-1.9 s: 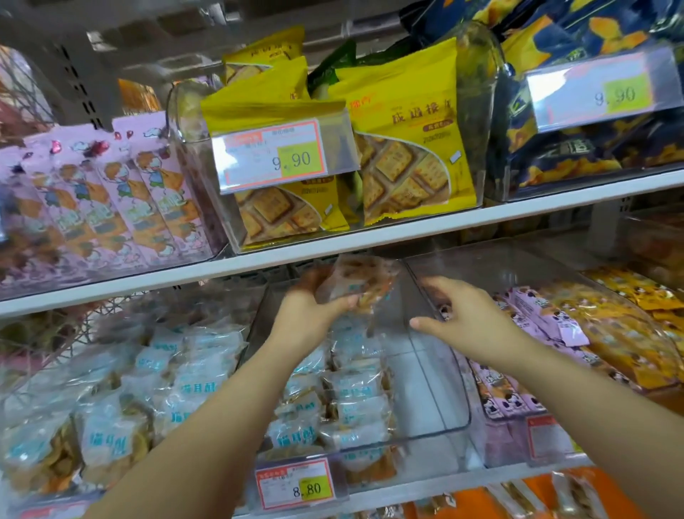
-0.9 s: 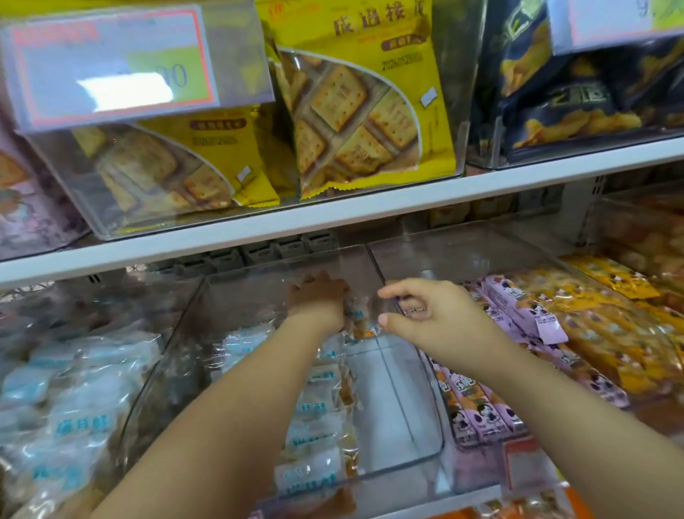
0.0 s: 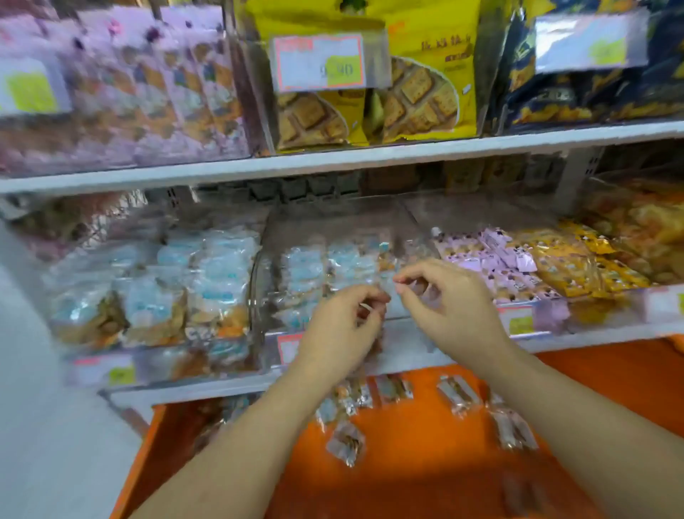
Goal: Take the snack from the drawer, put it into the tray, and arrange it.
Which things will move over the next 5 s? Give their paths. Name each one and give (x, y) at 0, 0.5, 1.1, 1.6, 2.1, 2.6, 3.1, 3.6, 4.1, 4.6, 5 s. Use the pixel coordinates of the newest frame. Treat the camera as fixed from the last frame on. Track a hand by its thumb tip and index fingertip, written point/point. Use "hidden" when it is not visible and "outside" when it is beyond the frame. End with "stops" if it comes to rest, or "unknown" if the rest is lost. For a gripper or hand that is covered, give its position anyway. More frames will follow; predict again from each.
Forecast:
clear snack packet with blue label: hidden (325, 409) (325, 409) (325, 409) (352, 435) (371, 461) (382, 467) (377, 352) (322, 241) (291, 220) (420, 229)
clear snack packet with blue label: hidden (296, 407) (296, 407) (296, 407) (347, 471) (349, 491) (340, 471) (310, 361) (267, 227) (281, 248) (352, 256)
clear snack packet with blue label: hidden hidden hidden hidden (327, 513) (333, 515) (320, 489) (266, 403) (246, 257) (279, 268) (319, 280)
left hand: (376, 309)/(393, 303) (324, 458)/(328, 449) (326, 467)/(329, 457) (299, 444)/(292, 404) (340, 489)/(338, 458) outside/(334, 487) (334, 484)/(333, 448) (330, 333)/(326, 299) (256, 217)/(235, 200) (295, 237)/(286, 201) (346, 243)/(350, 209)
right hand: (400, 285)/(392, 282) (401, 452)/(390, 438) (359, 475)/(353, 458) (337, 437)/(342, 391) (363, 458)/(366, 427) (378, 502)/(377, 440) (389, 486)/(387, 430) (384, 374)/(391, 301) (321, 234)/(333, 236) (318, 254)/(324, 177) (418, 244)/(439, 218)

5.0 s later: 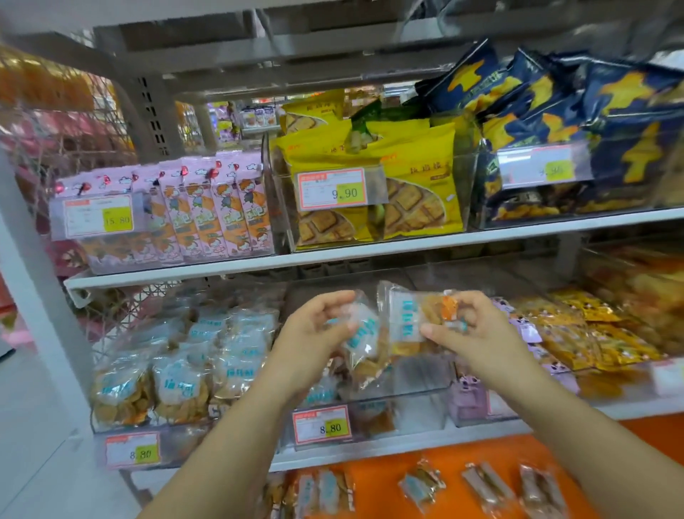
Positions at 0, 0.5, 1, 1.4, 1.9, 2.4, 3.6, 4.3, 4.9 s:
clear snack packet with blue label: (417, 319) (445, 346) (406, 310) (400, 286) (395, 310) (400, 325) (405, 334) (395, 323) (395, 323)
clear snack packet with blue label: (361, 337) (339, 328) hidden hidden hidden hidden hidden (354, 331) (345, 325)
left hand: (357, 324)/(359, 296) (405, 323)/(417, 324) (396, 320)/(393, 291) (395, 286)/(378, 267) (383, 313)/(376, 292) (384, 324)/(387, 301) (407, 316)/(390, 302) (346, 326)/(335, 300) (339, 332)/(335, 309)
right hand: (419, 325)/(437, 302) (450, 346)/(470, 323) (450, 307)/(446, 293) (431, 333)/(427, 310) (424, 320)/(424, 304) (422, 320)/(421, 303) (423, 321)/(422, 302) (381, 345)/(379, 325) (350, 337)/(368, 319)

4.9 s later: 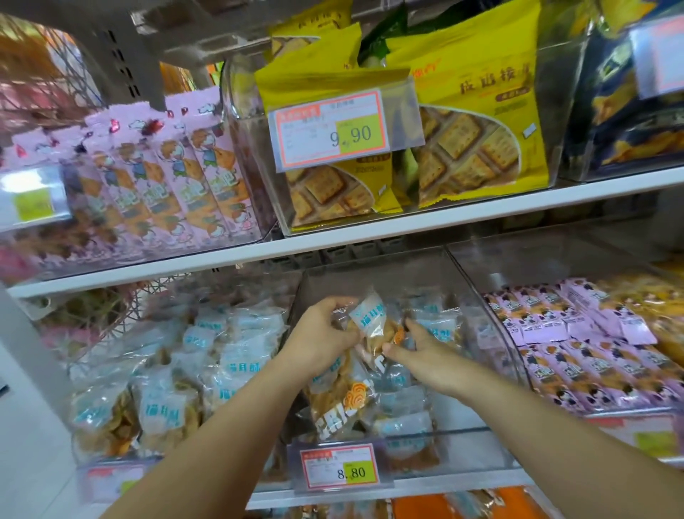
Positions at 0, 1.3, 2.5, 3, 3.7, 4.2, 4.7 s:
clear snack packet with blue label: (372, 323) (448, 304) (460, 351) (465, 373) (433, 369) (433, 363) (453, 364)
left hand: (363, 334)/(357, 303) (405, 329)/(419, 282) (431, 352)/(434, 317) (430, 348)/(417, 318) (377, 336)/(379, 329) (366, 341)/(367, 340) (444, 353)/(445, 333)
right hand: (378, 340)/(400, 312) (441, 305)/(438, 285) (466, 356)/(449, 295) (459, 360)/(446, 326) (453, 337)/(433, 327) (441, 329)/(434, 320) (470, 352)/(459, 299)

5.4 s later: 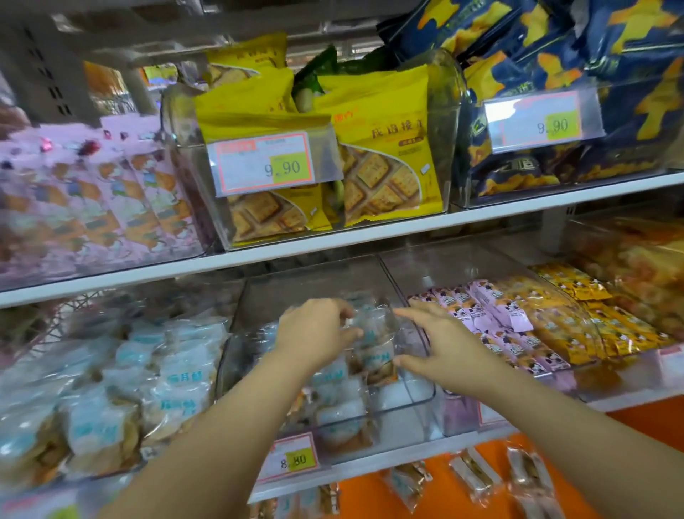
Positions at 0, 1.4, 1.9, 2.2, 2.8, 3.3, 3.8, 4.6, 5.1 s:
clear snack packet with blue label: (376, 355) (387, 370) (388, 372) (386, 374) (386, 374) (386, 372) (376, 380) stops
left hand: (362, 322)/(354, 307) (369, 360)/(378, 349) (384, 352)/(360, 369) (355, 327)/(359, 310) (379, 319)/(372, 312) (378, 364)/(368, 337) (328, 512)/(338, 506) outside outside
right hand: (389, 354)/(386, 300) (412, 348)/(401, 314) (411, 348)/(400, 309) (411, 349)/(399, 309) (418, 348)/(398, 310) (420, 347)/(400, 310) (390, 508)/(377, 502) outside outside/(287, 503)

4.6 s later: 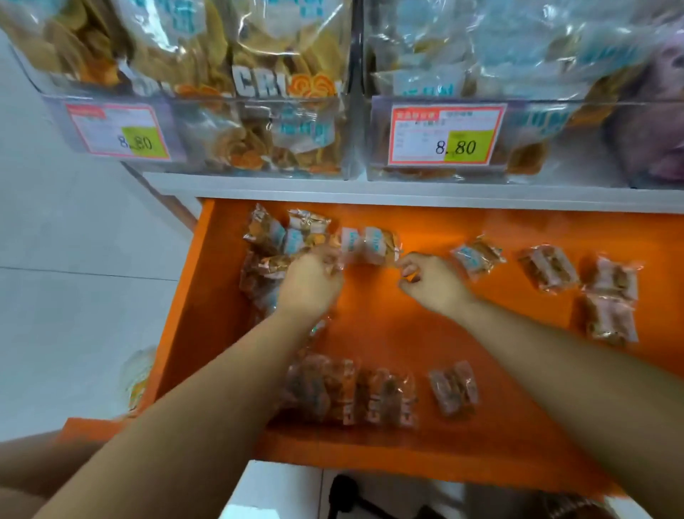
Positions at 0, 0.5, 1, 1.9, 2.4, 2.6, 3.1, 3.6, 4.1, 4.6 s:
clear snack packet with blue label: (378, 245) (366, 245) (389, 303) (442, 296) outside outside outside outside outside outside
clear snack packet with blue label: (348, 244) (348, 244) (364, 276) (400, 252) (548, 47) outside outside outside (634, 25) outside
clear snack packet with blue label: hidden (304, 275) (333, 299) (376, 254) (466, 160) outside outside outside outside outside
left hand: (337, 265)/(337, 250) (323, 272)/(301, 258) (360, 306)/(351, 291) (393, 281)/(399, 259) unknown
right hand: (399, 279)/(394, 263) (368, 278)/(355, 234) (383, 302)/(392, 257) (415, 281)/(415, 257) outside outside outside unknown

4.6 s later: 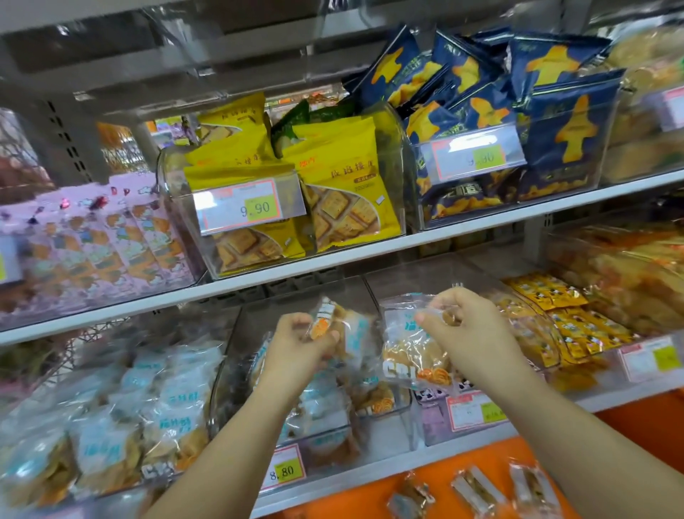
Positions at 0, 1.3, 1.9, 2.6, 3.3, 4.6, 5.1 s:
clear snack packet with blue label: (415, 342) (369, 358) (365, 376) (362, 390) (368, 412) (367, 425) (367, 425)
clear snack packet with blue label: (344, 330) hidden (304, 346) stops
clear snack packet with blue label: (263, 362) (263, 362) (263, 362) (263, 362) (263, 362) (268, 348) (361, 361)
left hand: (336, 329)/(316, 316) (353, 380)/(351, 325) (346, 414)/(344, 385) (326, 403)/(342, 391) (334, 418)/(345, 400) (255, 378)/(262, 341) (335, 399)/(371, 378)
right hand: (419, 310)/(426, 310) (361, 379)/(358, 333) (361, 381)/(346, 340) (379, 397)/(363, 373) (372, 393)/(353, 393) (366, 379)/(346, 386) (356, 359)/(357, 342)

